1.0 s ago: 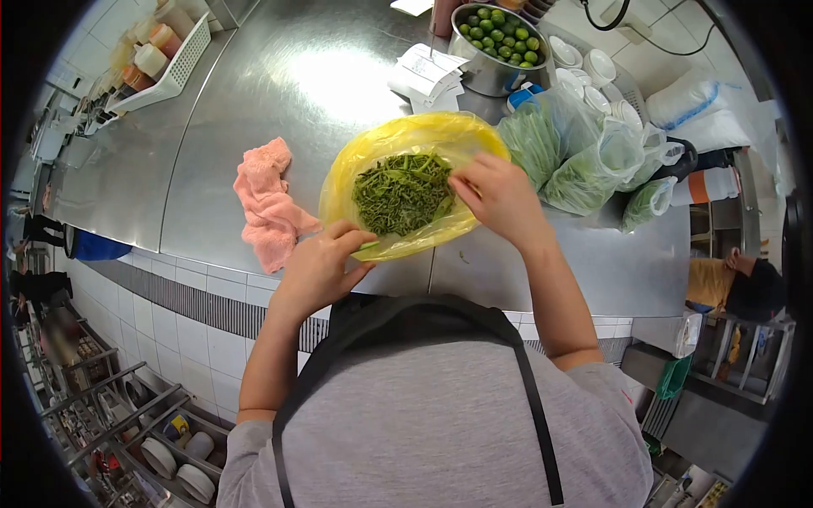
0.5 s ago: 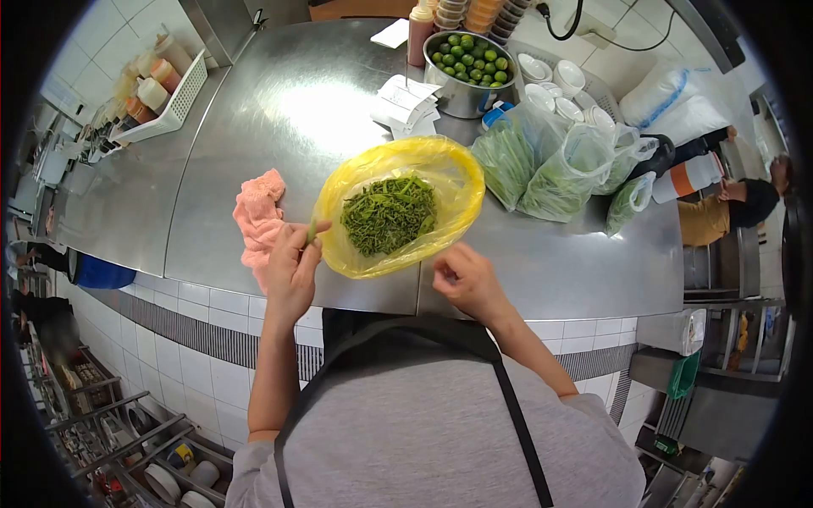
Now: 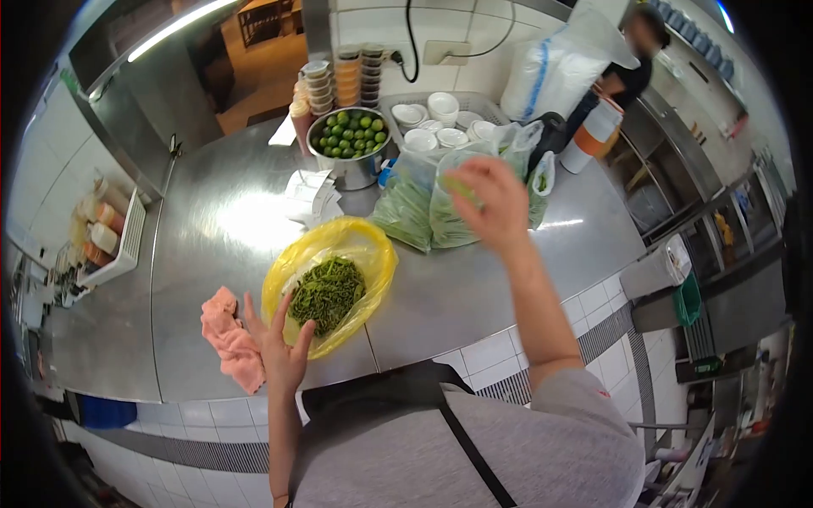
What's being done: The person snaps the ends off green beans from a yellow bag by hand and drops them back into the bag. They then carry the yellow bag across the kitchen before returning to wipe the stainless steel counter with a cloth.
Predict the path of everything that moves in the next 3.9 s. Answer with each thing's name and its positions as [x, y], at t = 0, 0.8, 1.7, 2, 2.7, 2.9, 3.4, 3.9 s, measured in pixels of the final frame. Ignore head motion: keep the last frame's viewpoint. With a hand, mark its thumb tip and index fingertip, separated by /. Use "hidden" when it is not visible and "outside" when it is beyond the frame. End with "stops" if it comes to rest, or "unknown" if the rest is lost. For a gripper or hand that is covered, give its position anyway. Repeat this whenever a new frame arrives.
yellow plastic bag of green bean ends: [328, 287] [443, 353] [616, 395] [621, 405] [691, 292] [685, 300] stops
left hand: [312, 325]/[285, 294] [458, 426]/[467, 426] [661, 397]/[659, 389] [661, 354]/[664, 347] [671, 288]/[665, 278] [668, 302]/[661, 296] [626, 416]/[620, 421] [579, 407]/[570, 415]
right hand: [454, 196]/[450, 180] [441, 413]/[475, 374] [665, 411]/[662, 401] [656, 406]/[657, 405] [707, 285]/[705, 286] [660, 287]/[660, 286] [629, 311]/[624, 310] [616, 338]/[610, 346]

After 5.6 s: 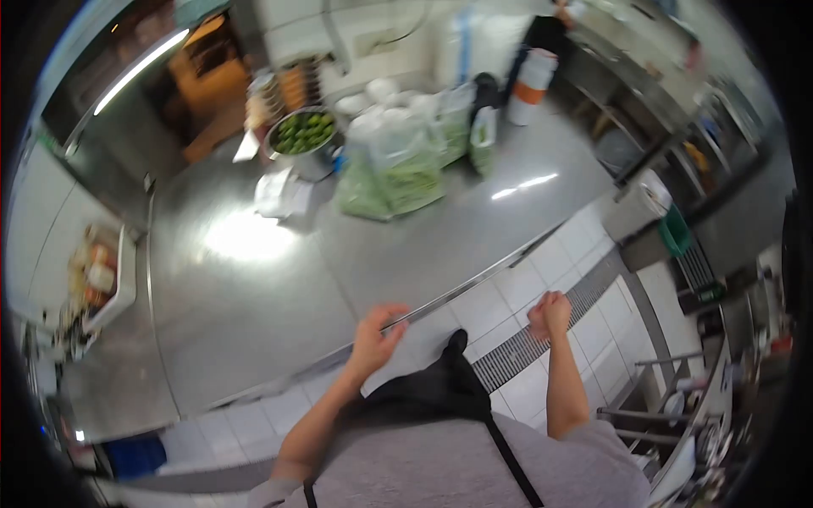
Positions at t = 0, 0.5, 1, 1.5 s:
left hand: [403, 326]/[403, 310] [436, 299]/[450, 302] [389, 288]/[352, 258] [640, 252]/[640, 226]
right hand: [546, 296]/[545, 301] [454, 344]/[452, 338] [604, 331]/[608, 323] [676, 305]/[676, 299]

